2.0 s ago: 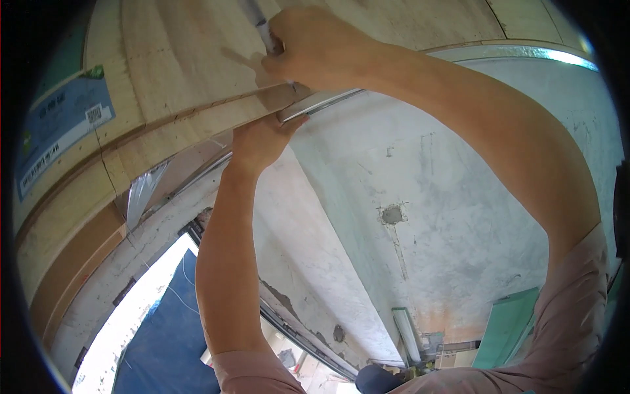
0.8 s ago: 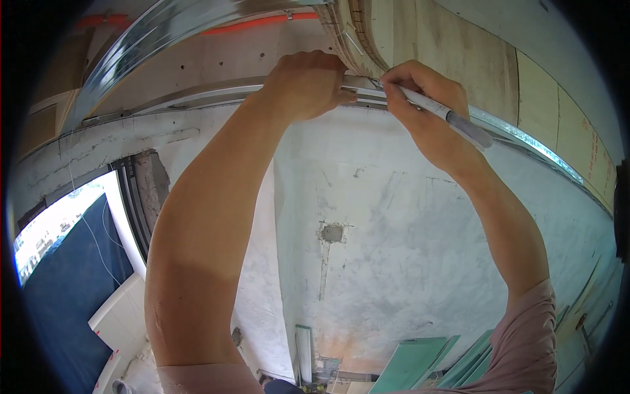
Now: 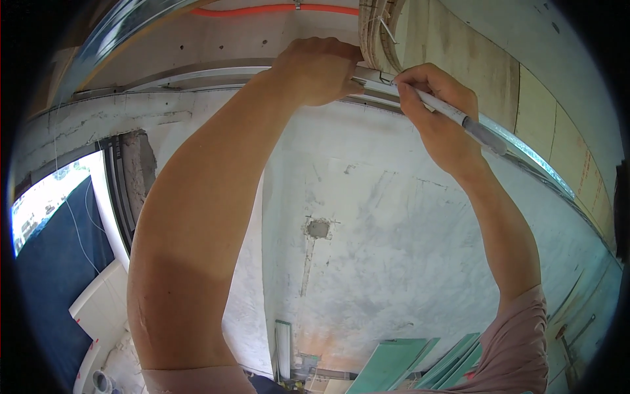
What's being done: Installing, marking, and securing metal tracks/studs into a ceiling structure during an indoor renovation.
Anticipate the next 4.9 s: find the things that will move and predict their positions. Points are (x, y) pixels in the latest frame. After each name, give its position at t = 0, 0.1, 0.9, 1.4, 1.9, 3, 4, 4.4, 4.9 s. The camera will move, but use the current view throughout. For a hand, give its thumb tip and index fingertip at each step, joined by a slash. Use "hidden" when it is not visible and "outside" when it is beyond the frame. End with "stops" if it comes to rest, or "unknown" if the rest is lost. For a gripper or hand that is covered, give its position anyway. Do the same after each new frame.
long silver metal track: (376, 86) (377, 85) (377, 84) (375, 82) (375, 82) (314, 9) (397, 82) stops
white marker pen: (453, 114) (453, 113) (453, 116) (437, 131) (439, 133) (356, 135) (335, 105) stops
left hand: (353, 90)/(354, 66) (358, 90)/(350, 67) (362, 90)/(339, 76) (360, 90)/(335, 77) (360, 90)/(330, 80) (295, 49)/(284, 39) (353, 79)/(348, 65) (352, 77)/(342, 63) (343, 70)/(346, 62)
right hand: (403, 88)/(400, 86) (403, 86)/(403, 84) (403, 90)/(404, 87) (399, 101)/(400, 94) (402, 102)/(403, 95) (374, 109)/(370, 107) (377, 98)/(373, 88) (377, 95)/(369, 86) (377, 99)/(371, 93)

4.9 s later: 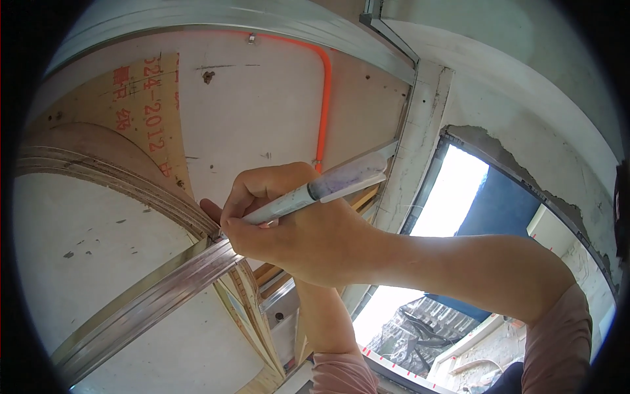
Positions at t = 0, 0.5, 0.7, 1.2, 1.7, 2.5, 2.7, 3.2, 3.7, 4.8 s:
long silver metal track: (214, 260) (208, 273) (222, 252) (222, 254) (247, 224) hidden hidden hidden hidden hidden
white marker pen: (300, 197) (296, 208) (312, 193) (316, 196) (508, 287) hidden hidden hidden hidden outside
left hand: (256, 189)/(250, 198) (235, 237)/(229, 244) (234, 244)/(236, 244) (240, 241)/(247, 229) (269, 197)/(279, 181) unknown
right hand: (230, 233)/(240, 235) (232, 247)/(234, 245) (244, 232)/(244, 228) (262, 223)/(257, 213) (478, 271)/(473, 258) unknown

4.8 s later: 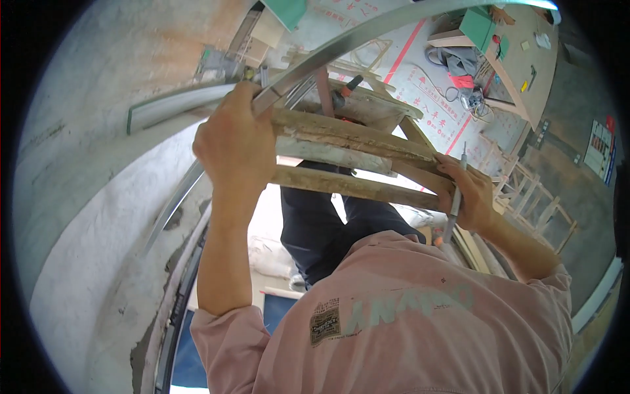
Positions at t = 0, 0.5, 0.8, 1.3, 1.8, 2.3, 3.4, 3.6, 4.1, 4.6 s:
long silver metal track: (276, 92) (264, 67) (263, 57) outside (430, 154) (453, 189) (498, 168) (517, 163) (540, 147) (551, 136)
white marker pen: (456, 200) (453, 187) (438, 193) (438, 189) (485, 186) (443, 197) (514, 181) (523, 179) (545, 163) (555, 147)
left hand: (264, 110)/(253, 100) (262, 94)/(253, 84) (256, 96)/(242, 90) (215, 60)/(194, 44) (406, 241)/(409, 231) (438, 202)/(440, 194) (491, 176)/(491, 172) (511, 173)/(510, 169) (538, 154)/(536, 153) (551, 143)/(548, 141)
right hand: (448, 189)/(445, 162) (448, 173)/(459, 168) (436, 181)/(453, 173) (442, 178)/(444, 163) (486, 179)/(491, 174) (441, 198)/(442, 196) (496, 177)/(495, 176) (521, 180)/(520, 178) (545, 163)/(544, 161) (554, 146)/(553, 146)

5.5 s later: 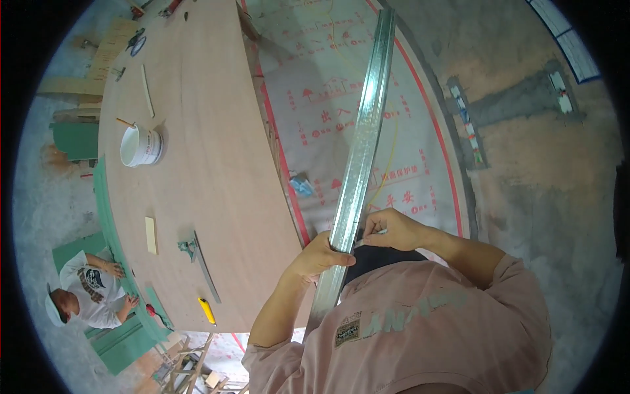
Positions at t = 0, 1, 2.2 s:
long silver metal track: (348, 219) outside outside
white marker pen: (372, 234) (301, 4) (186, 20)
left hand: (353, 260)/(355, 243) (278, 4)/(278, 7) outside
right hand: (365, 241)/(368, 238) (310, 1)/(312, 3) (182, 11)/(170, 10)

